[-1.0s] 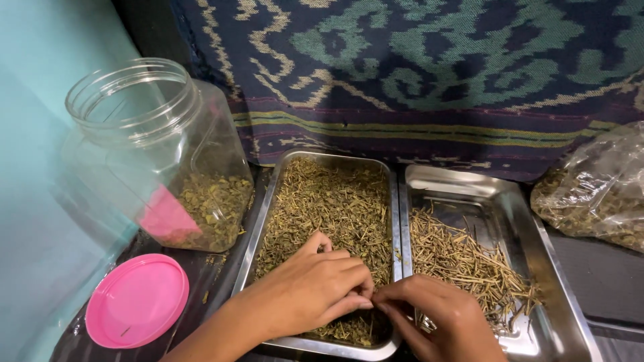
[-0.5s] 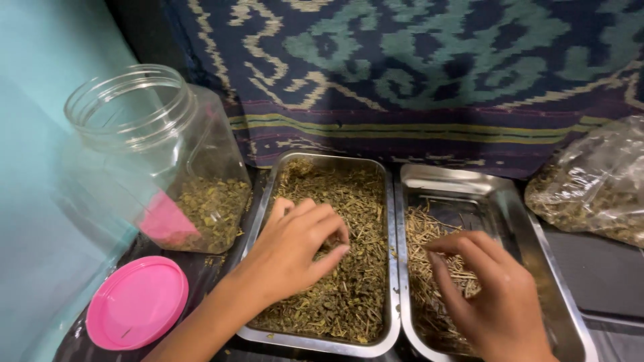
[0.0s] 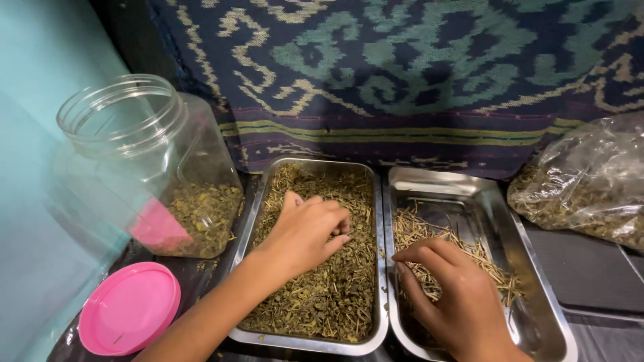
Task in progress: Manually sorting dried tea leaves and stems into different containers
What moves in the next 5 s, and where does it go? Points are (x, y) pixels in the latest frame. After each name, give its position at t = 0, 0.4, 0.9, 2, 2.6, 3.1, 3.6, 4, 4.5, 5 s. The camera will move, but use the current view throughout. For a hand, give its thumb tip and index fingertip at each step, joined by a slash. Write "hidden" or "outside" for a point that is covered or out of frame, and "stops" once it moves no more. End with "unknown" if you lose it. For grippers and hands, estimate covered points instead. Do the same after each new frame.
dried tea stem: hidden (346, 261) (364, 288) hidden hidden hidden hidden hidden hidden hidden
dried tea stem: hidden hidden hidden hidden (365, 279) (366, 280) (368, 275) (430, 245) hidden hidden
left hand: (351, 245)/(344, 236) (346, 269)/(347, 261) (363, 296)/(351, 293) (345, 258)/(338, 248) (361, 282)/(360, 274) (365, 287)/(356, 280) (359, 282)/(359, 268) (300, 242)/(298, 239) (311, 255)/(309, 248) (352, 280)/(349, 272)
right hand: (402, 270)/(397, 263) (388, 277)/(383, 268) (368, 290)/(370, 284) (403, 265)/(399, 255) (367, 289)/(366, 271) (370, 284)/(370, 278) (375, 280)/(376, 276) (434, 252)/(430, 247) (375, 288)/(367, 269) (362, 293)/(358, 274)

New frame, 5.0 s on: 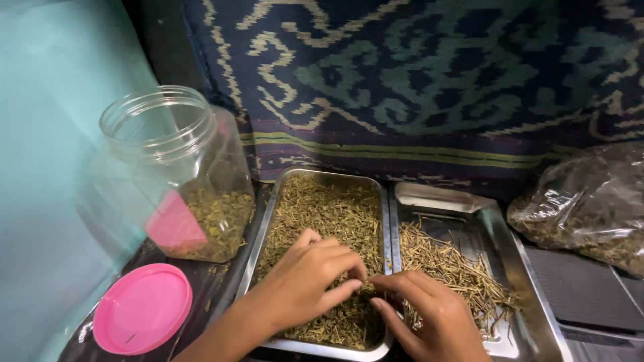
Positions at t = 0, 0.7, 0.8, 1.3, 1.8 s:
dried tea stem: (365, 283) (385, 290) (390, 287) (441, 255) hidden
left hand: (363, 289)/(360, 282) (365, 289)/(362, 284) (355, 276)/(355, 267) (317, 247)/(315, 240) (337, 275)/(341, 261)
right hand: (373, 302)/(370, 284) (387, 296)/(388, 297) (392, 293)/(394, 292) (444, 263)/(443, 261) (393, 292)/(389, 283)

